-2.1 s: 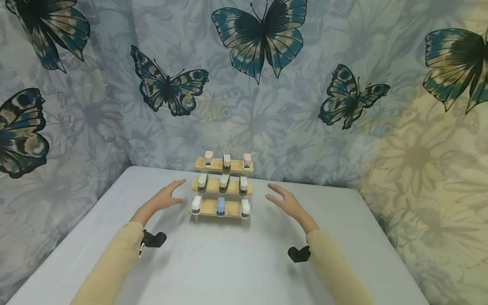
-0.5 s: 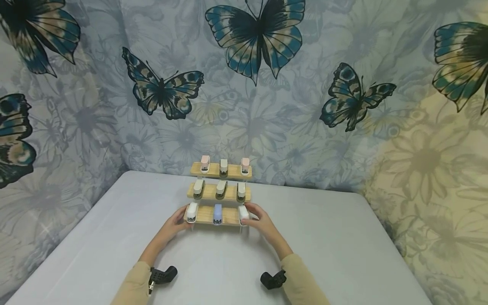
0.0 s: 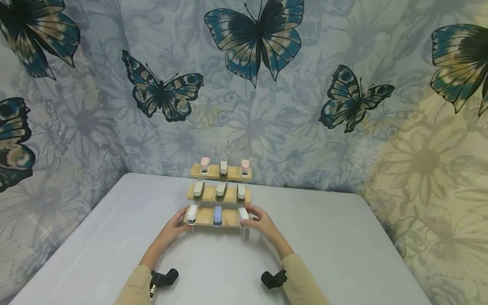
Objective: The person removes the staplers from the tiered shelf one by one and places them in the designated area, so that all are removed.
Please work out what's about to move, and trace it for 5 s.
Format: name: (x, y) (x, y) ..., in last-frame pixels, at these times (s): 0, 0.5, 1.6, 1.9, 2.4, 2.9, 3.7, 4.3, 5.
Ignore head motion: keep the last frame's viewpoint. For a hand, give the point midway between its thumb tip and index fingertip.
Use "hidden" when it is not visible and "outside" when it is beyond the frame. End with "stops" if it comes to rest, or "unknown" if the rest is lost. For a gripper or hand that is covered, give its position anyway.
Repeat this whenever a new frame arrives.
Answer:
white mini stapler: (243, 216) (244, 217) (245, 219) (245, 219) (253, 220) (262, 224) (266, 228) (268, 227) (267, 233)
right hand: (249, 213) (250, 214) (250, 215) (249, 217) (256, 218) (266, 222) (271, 227) (273, 226) (271, 211)

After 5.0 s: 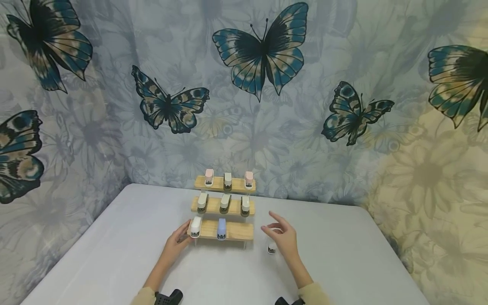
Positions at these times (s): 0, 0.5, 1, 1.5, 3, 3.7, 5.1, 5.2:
blue mini stapler: (222, 229) (222, 229) (222, 227) (223, 227) (276, 236) (292, 242) stops
right hand: (274, 222) (234, 228) (226, 226) (226, 226) (281, 234) (299, 239) stops

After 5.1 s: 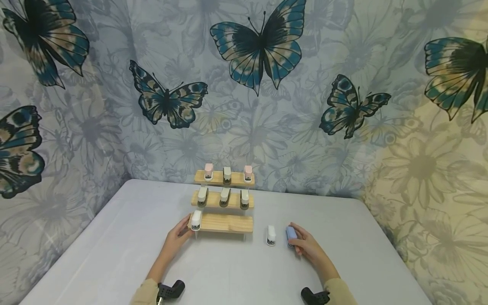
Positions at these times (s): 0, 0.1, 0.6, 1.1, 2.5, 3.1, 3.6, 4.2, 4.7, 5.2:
white mini stapler: (196, 219) (196, 219) (196, 219) (196, 219) (196, 219) (196, 219) (197, 218) (203, 220) (222, 226) (234, 233)
right hand: (297, 233) (298, 232) (301, 220) (269, 222) (210, 216) (204, 217) (201, 216) (208, 218) (227, 223) (240, 231)

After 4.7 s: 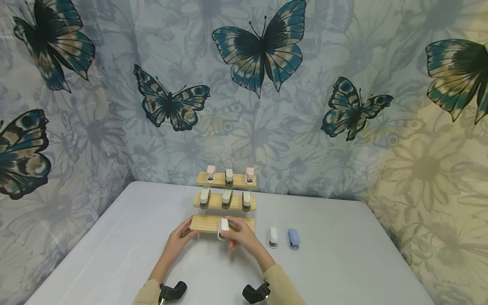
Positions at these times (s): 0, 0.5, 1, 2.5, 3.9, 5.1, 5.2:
white mini stapler: (223, 228) (236, 234) (244, 236) (309, 234) (313, 238) stops
right hand: (229, 225) (241, 233) (251, 233) (316, 231) (319, 235) (323, 226) (320, 223)

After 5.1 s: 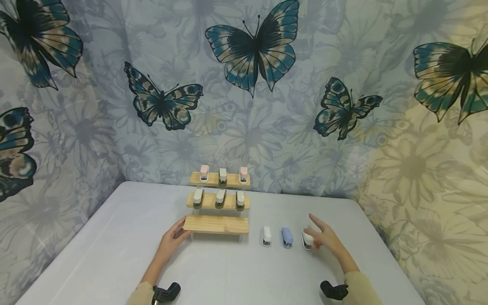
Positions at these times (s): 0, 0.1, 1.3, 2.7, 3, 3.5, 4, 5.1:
cream and olive stapler: (240, 200) (240, 200) (240, 200) (240, 200) (240, 200) (240, 200) (243, 201) (257, 243)
right hand: (315, 224) (312, 221) (253, 196) (247, 202) (249, 198) (245, 198) (251, 201) (264, 242)

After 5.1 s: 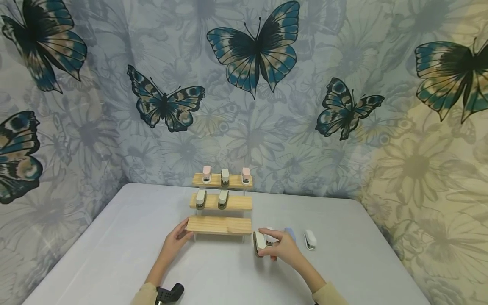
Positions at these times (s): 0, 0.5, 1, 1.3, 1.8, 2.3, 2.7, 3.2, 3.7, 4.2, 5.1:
cream and olive stapler: (259, 243) (270, 262) (272, 267) stops
cream and olive stapler: (223, 199) (223, 199) (223, 199) (223, 199) (223, 199) (223, 199) (223, 199) (223, 199) (223, 199) (223, 199) (229, 207)
right hand: (267, 242) (278, 261) (279, 266) (280, 268) (280, 267) (275, 238) (262, 216) (241, 203) (235, 195) (230, 195) (235, 205)

